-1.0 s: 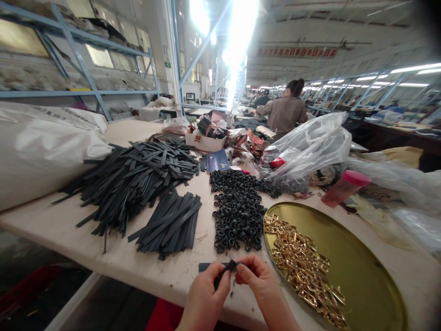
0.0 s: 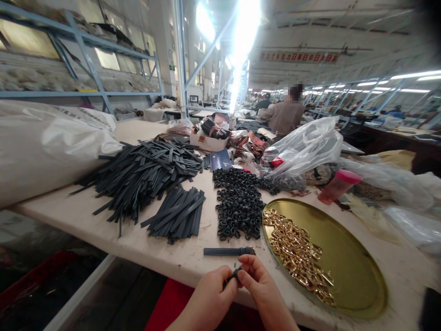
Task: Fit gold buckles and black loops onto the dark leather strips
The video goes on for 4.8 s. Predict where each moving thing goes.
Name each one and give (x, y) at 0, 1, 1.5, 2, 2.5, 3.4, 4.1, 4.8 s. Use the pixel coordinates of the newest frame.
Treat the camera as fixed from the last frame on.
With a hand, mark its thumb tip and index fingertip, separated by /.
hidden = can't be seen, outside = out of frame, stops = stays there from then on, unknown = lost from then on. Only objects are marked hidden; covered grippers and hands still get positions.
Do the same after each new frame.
dark leather strip with gold buckle: (233, 278) (227, 291) (229, 300) (232, 322) (234, 315) (239, 255) stops
dark leather strip: hidden hidden hidden hidden hidden hidden (163, 214) (237, 274)
black loop: (236, 273) (232, 285) (234, 297) (234, 317) hidden hidden hidden hidden
left hand: (236, 280)/(237, 293) (233, 288)/(227, 285) (233, 309)/(227, 302) (234, 324)/(230, 313) (235, 317)/outside (230, 254)/(230, 249) (179, 212)/(178, 212) (237, 277)/(231, 278)
right hand: (240, 271)/(240, 266) (233, 291)/(233, 284) (238, 289)/(243, 298) (239, 314)/(239, 319) (242, 302)/(237, 306) (260, 255)/(262, 250) (268, 267)/(268, 256) (251, 236)/(248, 240)

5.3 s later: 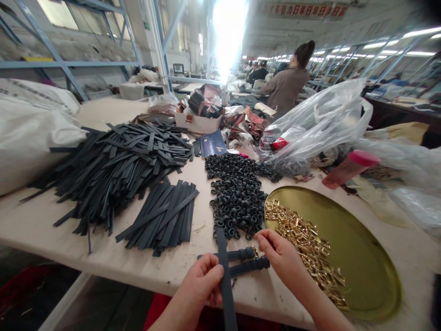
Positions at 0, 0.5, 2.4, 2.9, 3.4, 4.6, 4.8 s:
dark leather strip: (226, 281) (243, 301) (242, 306) hidden hidden (230, 269) (234, 273)
gold buckle: hidden hidden hidden hidden (302, 255) (246, 286) (249, 289)
black loop: (256, 238) (262, 269) (248, 299) hidden hidden hidden hidden
left hand: (224, 266)/(220, 271) (244, 298)/(249, 291) unknown
right hand: (256, 238)/(253, 244) (252, 262)/(251, 264) (253, 304)/(247, 290) (295, 257)/(291, 252) (304, 252)/(295, 255) (248, 291)/(237, 285) (247, 293)/(237, 274)

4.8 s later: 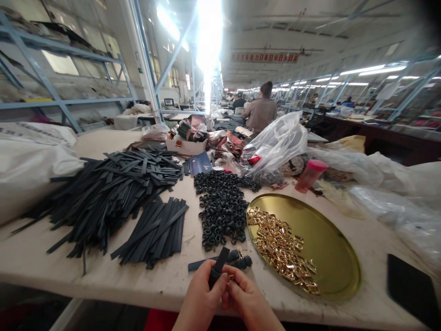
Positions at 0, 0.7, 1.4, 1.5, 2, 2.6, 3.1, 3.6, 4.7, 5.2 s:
dark leather strip: (218, 268) (231, 293) (223, 298) (226, 295) (224, 287) (228, 287) (233, 307) (224, 283) hidden hidden
gold buckle: (229, 279) (235, 279) (235, 283) (232, 282) (229, 286) (225, 292) (227, 306) (219, 286) hidden hidden
left hand: (225, 271)/(223, 274) (234, 293)/(235, 304) (232, 298)/(237, 299) (233, 296)/(238, 301) (231, 289)/(237, 294) (229, 293)/(228, 306) (232, 314)/outside (227, 293)/(219, 303) unknown
right hand: (227, 280)/(221, 270) (237, 274)/(233, 262) (234, 281)/(225, 276) (237, 279)/(224, 273) (230, 272)/(220, 271) (231, 280)/(224, 279) (230, 307)/(232, 311) (221, 285)/(223, 291) (235, 239)/(234, 237) unknown

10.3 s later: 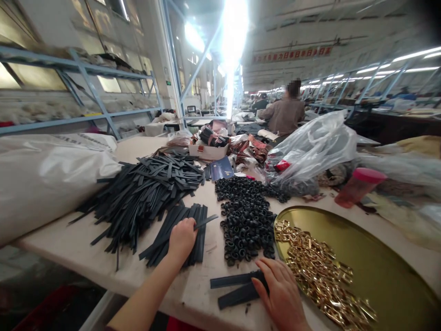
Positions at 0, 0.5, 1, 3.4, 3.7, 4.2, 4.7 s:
dark leather strip: (186, 230) (227, 315) outside (253, 304) (250, 290) (251, 280) (267, 293)
black loop: hidden hidden (274, 260) (253, 290) hidden hidden hidden
left hand: (197, 228)/(196, 228) (242, 313)/(245, 301) (255, 328)/(259, 318) unknown
right hand: (255, 278)/(256, 263) (275, 308)/(269, 319) (273, 265)/(270, 268) (257, 286)/(248, 281) (262, 287)/(257, 289) (300, 269)/(299, 271) (280, 282)/(277, 280)

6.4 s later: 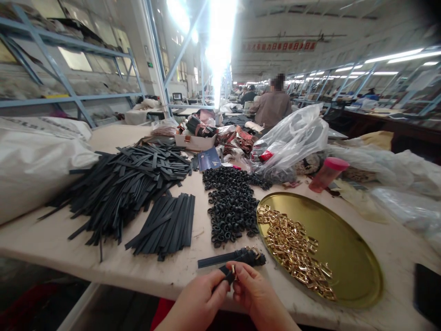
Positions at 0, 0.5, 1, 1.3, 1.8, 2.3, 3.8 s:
dark leather strip: (227, 275) (234, 283) (239, 295) (237, 293) (233, 288) (214, 268) (228, 294)
gold buckle: (233, 270) (232, 289) (234, 298) (232, 299) (228, 287) hidden (231, 286)
black loop: hidden hidden hidden hidden hidden (236, 229) (234, 293)
left hand: (229, 285)/(234, 295) (232, 292)/(232, 301) (238, 300)/(235, 311) (234, 299)/(232, 312) (236, 297)/(225, 303) (222, 262)/(220, 271) (231, 290)/(225, 281)
right hand: (235, 267)/(228, 265) (239, 277)/(236, 287) (245, 283)/(243, 293) (235, 301)/(233, 295) (231, 294)/(234, 296) (242, 232)/(237, 234) (236, 287)/(230, 290)

